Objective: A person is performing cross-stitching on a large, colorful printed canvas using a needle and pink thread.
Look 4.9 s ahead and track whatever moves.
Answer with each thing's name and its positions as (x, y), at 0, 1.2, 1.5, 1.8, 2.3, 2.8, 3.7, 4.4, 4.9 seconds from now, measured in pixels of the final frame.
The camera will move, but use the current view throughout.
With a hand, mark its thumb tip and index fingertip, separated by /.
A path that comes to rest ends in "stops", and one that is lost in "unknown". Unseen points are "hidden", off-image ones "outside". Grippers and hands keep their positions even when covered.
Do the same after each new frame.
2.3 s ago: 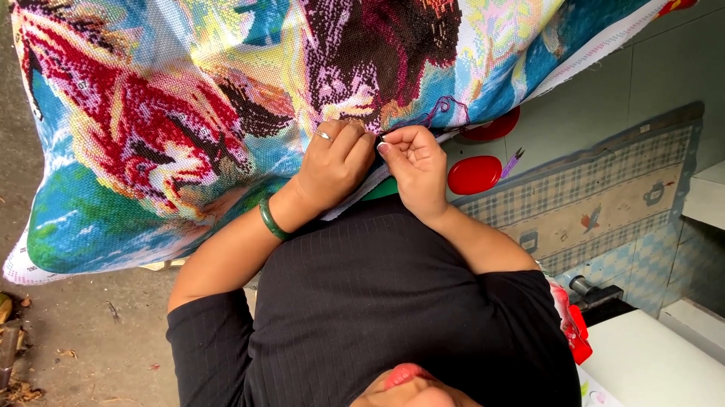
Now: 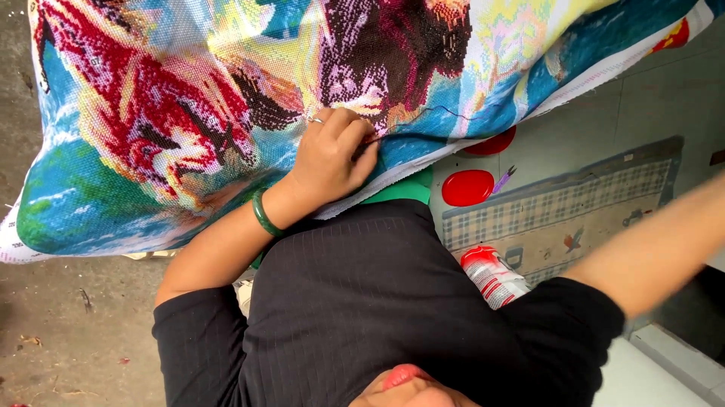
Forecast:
needle with pink thread: hidden (375, 135) (375, 132) (375, 132) (377, 132) (378, 134) (379, 134) (373, 126) (445, 123)

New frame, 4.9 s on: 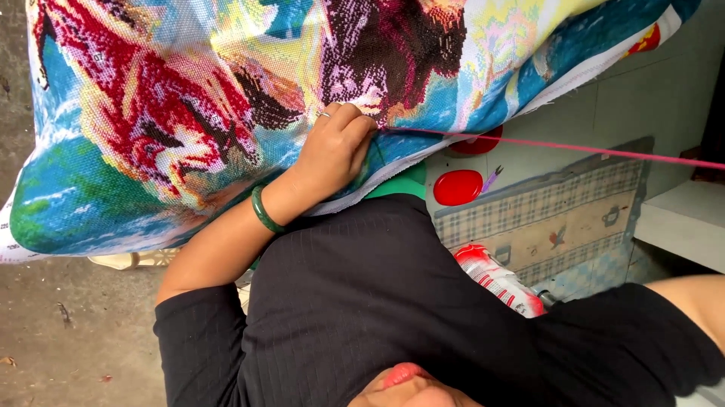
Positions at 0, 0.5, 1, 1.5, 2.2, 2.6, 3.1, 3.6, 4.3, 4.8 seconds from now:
needle with pink thread: (448, 124) (584, 116) (371, 149) (378, 155) (377, 142) (377, 140) stops

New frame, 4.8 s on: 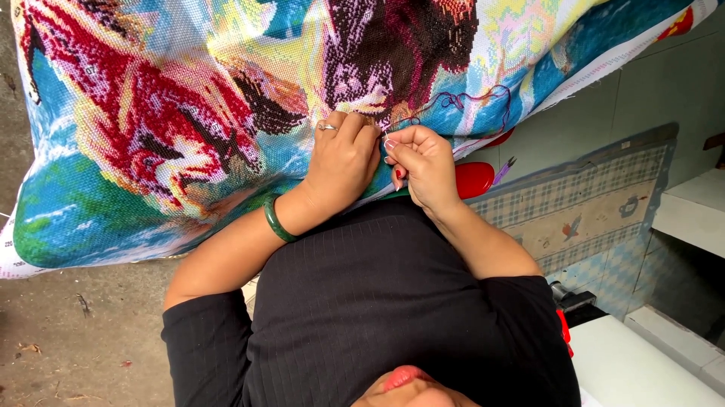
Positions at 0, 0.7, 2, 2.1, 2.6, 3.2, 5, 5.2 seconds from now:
right hand: (387, 143)/(386, 139) (388, 146)/(387, 141) (390, 146)/(389, 140) (389, 146)/(388, 140) (389, 144)/(388, 139) (389, 142)/(402, 139) unknown

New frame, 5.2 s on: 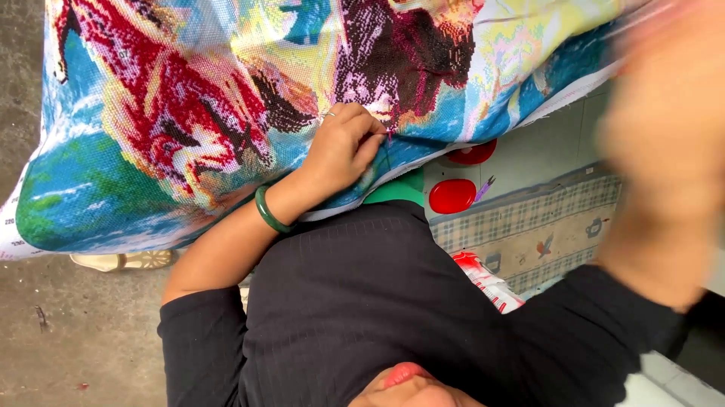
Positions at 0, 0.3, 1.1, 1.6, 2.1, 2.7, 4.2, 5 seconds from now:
colorful printed cross-stitch canvas: (289, 96) (289, 94) (288, 94) (290, 95) (293, 93) (293, 93) (341, 87) (340, 87)
needle with pink thread: hidden (396, 135) (465, 123) (400, 102) (417, 99) (449, 26) (448, 104) (397, 93)
left hand: (380, 133)/(379, 138) (378, 139)/(376, 137) (377, 138)/(376, 135) (381, 131)/(381, 134) (383, 137)/(381, 138) (382, 137)/(381, 137) (369, 158)/(382, 132) (366, 155)/(375, 130)
right hand: (641, 63)/(644, 4) (408, 141)/(399, 139) (480, 119)/(466, 130) (457, 110)/(408, 107) (439, 89)/(423, 101) (457, 22)/(457, 35) (415, 137)/(416, 112) (377, 123)/(364, 109)

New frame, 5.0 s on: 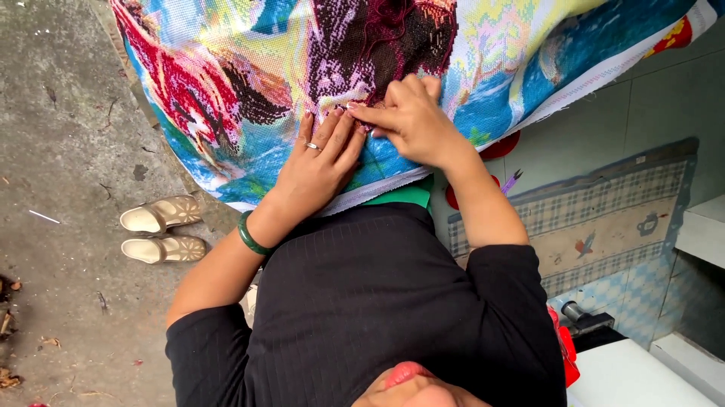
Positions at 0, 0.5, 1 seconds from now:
needle with pink thread: (386, 90) (372, 113) (359, 113)
right hand: (368, 123)/(353, 109) (373, 106)/(374, 111) (365, 99)/(359, 110)

